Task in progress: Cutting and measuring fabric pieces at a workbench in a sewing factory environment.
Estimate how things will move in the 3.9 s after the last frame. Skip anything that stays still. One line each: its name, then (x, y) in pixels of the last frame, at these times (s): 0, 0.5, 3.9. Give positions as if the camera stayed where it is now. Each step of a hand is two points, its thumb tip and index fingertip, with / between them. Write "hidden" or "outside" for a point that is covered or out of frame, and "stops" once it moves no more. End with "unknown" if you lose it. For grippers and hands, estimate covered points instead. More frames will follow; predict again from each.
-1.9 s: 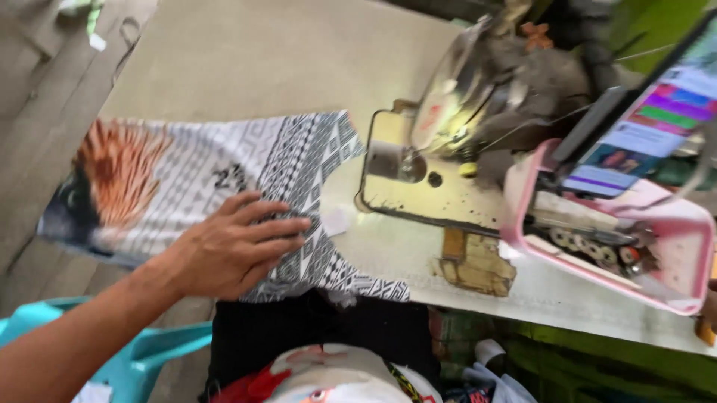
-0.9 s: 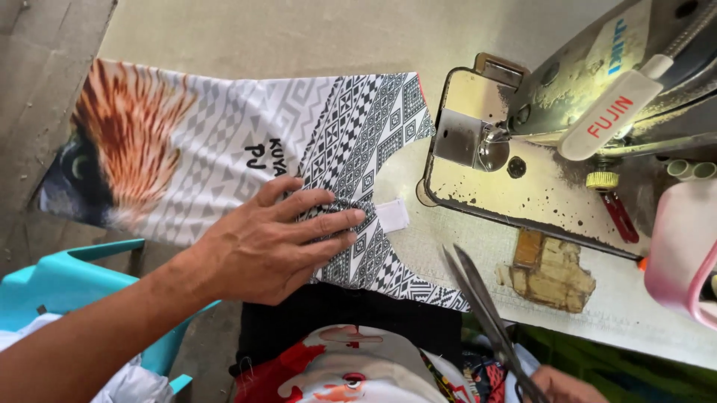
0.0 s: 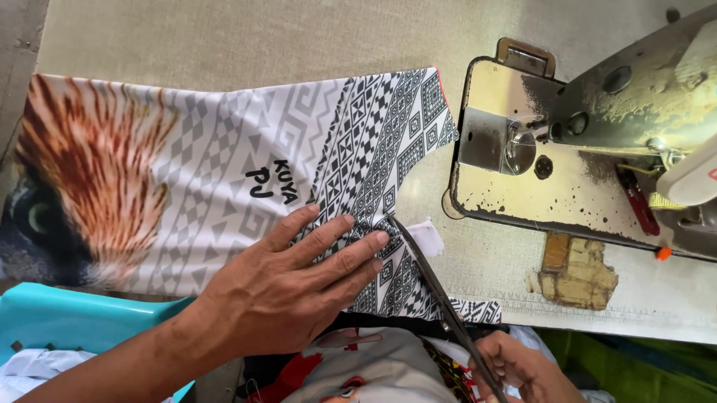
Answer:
patterned shirt with eagle print and KUYA PJ lettering: (235, 185) (235, 185) (216, 198)
large black-handled scissors: (451, 319) (439, 313) (444, 367)
left hand: (349, 296)/(378, 265) (349, 293)/(376, 264) (355, 240)/(366, 158)
right hand: (501, 391)/(476, 372) (481, 380)/(464, 367) (400, 391)/(407, 379)

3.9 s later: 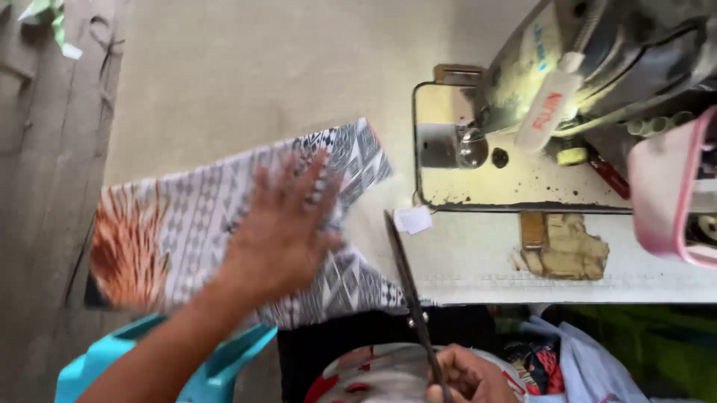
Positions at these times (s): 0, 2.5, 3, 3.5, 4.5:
patterned shirt with eagle print and KUYA PJ lettering: (247, 229) (311, 301) (133, 388) (309, 307) (362, 190)
large black-handled scissors: (418, 319) outside outside hidden hidden
left hand: (346, 238)/(339, 171) (293, 298)/(297, 294) outside unknown
right hand: (426, 389)/(433, 378) outside (321, 402)/(271, 392) (580, 355)/(548, 332) (460, 253)/(451, 211)

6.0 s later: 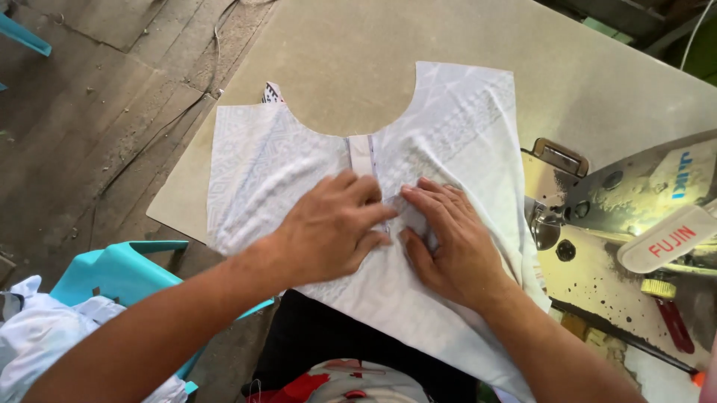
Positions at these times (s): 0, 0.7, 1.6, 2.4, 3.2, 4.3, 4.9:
patterned shirt with eagle print and KUYA PJ lettering: (387, 218) (387, 218) (387, 218) (387, 218) (387, 218) (382, 226) outside
left hand: (391, 229)/(381, 217) (377, 227)/(370, 232) (377, 229)/(368, 228) (348, 201)/(392, 192) (338, 167)/(356, 134) (312, 295)/(311, 289) (142, 350)/(160, 317)
right hand: (402, 231)/(402, 191) (400, 233)/(392, 209) (401, 232)/(395, 207) (407, 234)/(406, 188) (403, 232)/(395, 199) (414, 281)/(401, 281) outside

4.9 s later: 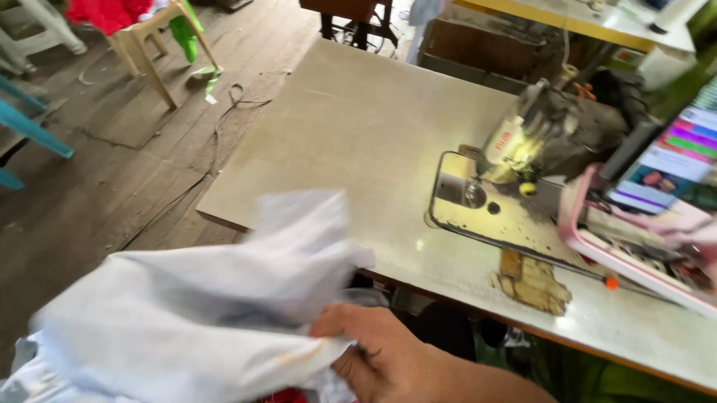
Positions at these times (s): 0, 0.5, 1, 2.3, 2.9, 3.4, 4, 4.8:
patterned shirt with eagle print and KUYA PJ lettering: (213, 313) (336, 237) (390, 236) (340, 205) (334, 195) (334, 195) (307, 243) (69, 376)
left hand: (195, 314)/(208, 291) (346, 216)/(355, 192) (296, 182)/(281, 150) (337, 232)/(328, 176) (334, 203)/(335, 167) (337, 175)/(343, 150) (337, 182)/(329, 167) outside
right hand: (325, 358)/(309, 351) (497, 295)/(484, 277) (543, 305)/(537, 289) (350, 241)/(345, 190) (347, 250)/(338, 195) (343, 258)/(329, 211) (361, 254)/(338, 211) (370, 367)/(343, 336)

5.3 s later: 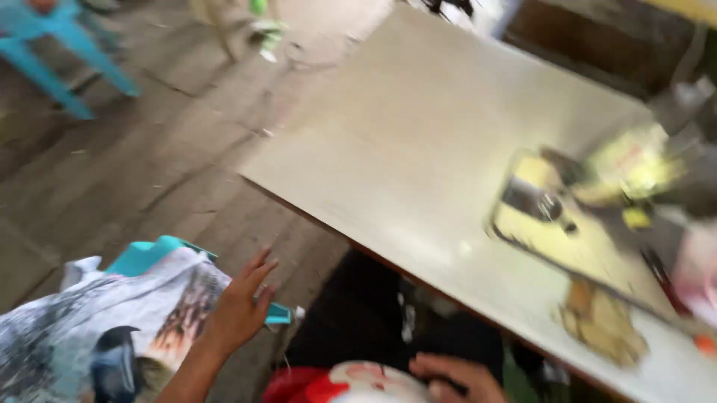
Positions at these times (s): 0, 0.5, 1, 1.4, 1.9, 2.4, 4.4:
left hand: (275, 285)/(275, 259) (386, 337)/(395, 316) (424, 348)/(422, 338) (434, 345)/(429, 338) (426, 343)/(424, 337) (426, 345)/(426, 340) outside
right hand: (432, 380)/(418, 357) outside outside outside outside outside outside

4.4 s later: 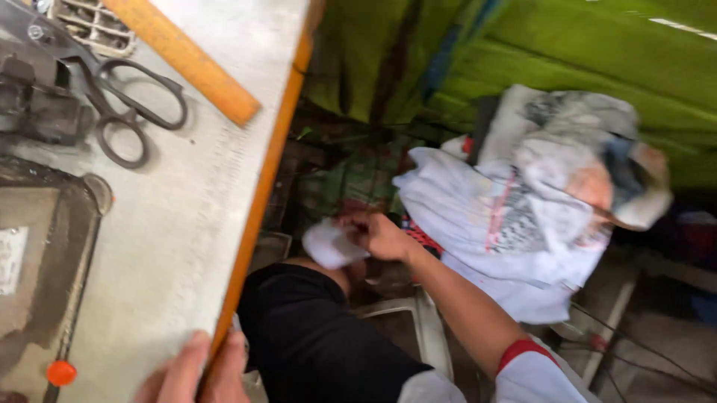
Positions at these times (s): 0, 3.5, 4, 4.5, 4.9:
patterned shirt with round colorful logo: (583, 157) hidden hidden hidden (576, 225)
curled white fabric piece: (333, 243) hidden hidden hidden (499, 200)
left hand: (225, 362)/(239, 339) outside outside outside outside

